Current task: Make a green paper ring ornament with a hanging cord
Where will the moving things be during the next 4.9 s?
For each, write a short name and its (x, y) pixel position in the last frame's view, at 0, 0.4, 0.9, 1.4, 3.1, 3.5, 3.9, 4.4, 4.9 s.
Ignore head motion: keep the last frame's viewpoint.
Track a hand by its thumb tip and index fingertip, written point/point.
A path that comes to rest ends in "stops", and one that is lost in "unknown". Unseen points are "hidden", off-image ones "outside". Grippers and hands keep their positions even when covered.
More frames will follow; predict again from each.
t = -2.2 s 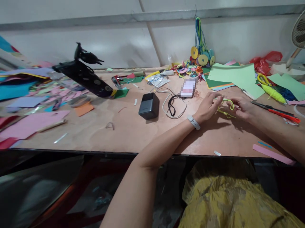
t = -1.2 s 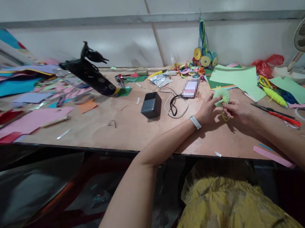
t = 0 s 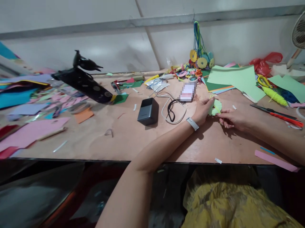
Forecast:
light green scalloped paper ring: (215, 107) (216, 110) (218, 111) (220, 112) (213, 117) stops
short neon yellow cord: (219, 115) (219, 120) (220, 121) (221, 122) (215, 128) stops
left hand: (217, 96)/(217, 102) (221, 99)/(219, 105) (223, 100)/(221, 104) (223, 101)/(220, 103) (181, 79)/(177, 85) (182, 85)/(182, 89) (178, 77)/(176, 80) (226, 93)/(219, 97) (197, 81)/(199, 81)
right hand: (213, 116)/(219, 118) (213, 129)/(216, 132) (217, 135)/(222, 137) (218, 132)/(221, 134) (217, 102)/(221, 110) (216, 103)/(220, 111) (216, 105)/(221, 110) (219, 97)/(218, 99) (220, 96)/(220, 102)

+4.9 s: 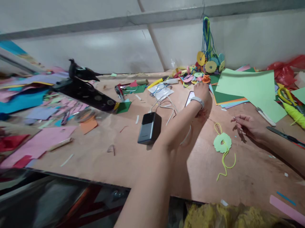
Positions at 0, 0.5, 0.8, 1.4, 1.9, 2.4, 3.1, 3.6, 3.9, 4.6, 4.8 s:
small white tape roll: (200, 87) (200, 87) (200, 87) (206, 90) (211, 93) stops
left hand: (205, 89)/(208, 88) (212, 93)/(213, 91) (206, 102)/(202, 85) (212, 96)/(211, 95) (209, 95)/(211, 96) (209, 97)/(211, 96) unknown

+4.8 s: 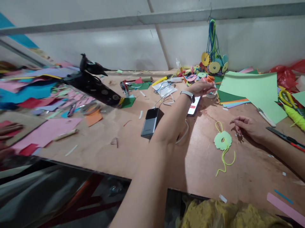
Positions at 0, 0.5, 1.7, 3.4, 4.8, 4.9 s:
light green scalloped paper ring: (223, 141) (223, 141) (223, 141) (223, 141) (229, 142) (228, 142)
short neon yellow cord: (224, 153) (224, 153) (227, 153) (235, 149) (235, 156) (235, 156)
left hand: (213, 85)/(214, 85) (223, 98)/(226, 99) (223, 114)/(224, 118) (219, 127)/(220, 128) (224, 131)/(222, 131) (221, 130)/(220, 128)
right hand: (233, 121)/(232, 123) (232, 121)/(232, 121) (233, 132)/(235, 137) (227, 124)/(231, 129) (220, 129)/(221, 129) (220, 129)/(221, 128)

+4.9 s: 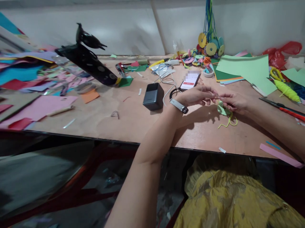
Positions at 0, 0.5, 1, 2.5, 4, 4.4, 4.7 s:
right hand: (216, 99)/(216, 99) (217, 99)/(218, 100) (219, 99)/(218, 100) (221, 86)/(221, 89) (223, 84)/(224, 87) (224, 84)/(224, 85) (225, 82)/(225, 84)

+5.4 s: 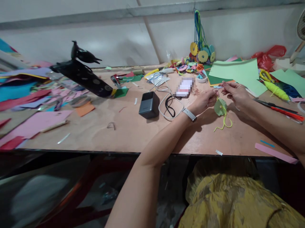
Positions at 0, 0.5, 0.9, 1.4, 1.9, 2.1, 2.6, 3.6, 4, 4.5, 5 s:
left hand: (217, 89)/(217, 96) (218, 89)/(216, 96) (218, 90)/(217, 98) (220, 94)/(218, 102) (220, 93)/(217, 101) (221, 93)/(218, 101) (218, 96)/(220, 101) (220, 92)/(218, 99) (219, 88)/(214, 97) (217, 89)/(214, 94) (217, 85)/(214, 94)
right hand: (220, 81)/(221, 87) (222, 79)/(221, 86) (222, 79)/(221, 86) (220, 80)/(218, 87) (217, 86)/(217, 90) (217, 85)/(219, 91) (213, 92)/(215, 92) (219, 80)/(223, 89) (217, 80)/(223, 88) (222, 75)/(225, 84) (217, 82)/(225, 94)

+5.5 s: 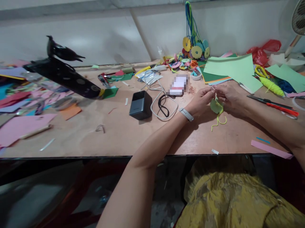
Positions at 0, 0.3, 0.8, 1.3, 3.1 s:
left hand: (216, 90)/(213, 97) (214, 88)/(212, 96) (211, 82)/(212, 91) (215, 84)/(214, 95) (211, 95)/(213, 87)
right hand: (210, 85)/(219, 91) (221, 76)/(229, 82) (214, 82)/(215, 84) (210, 83)/(213, 85) (212, 86)/(214, 88)

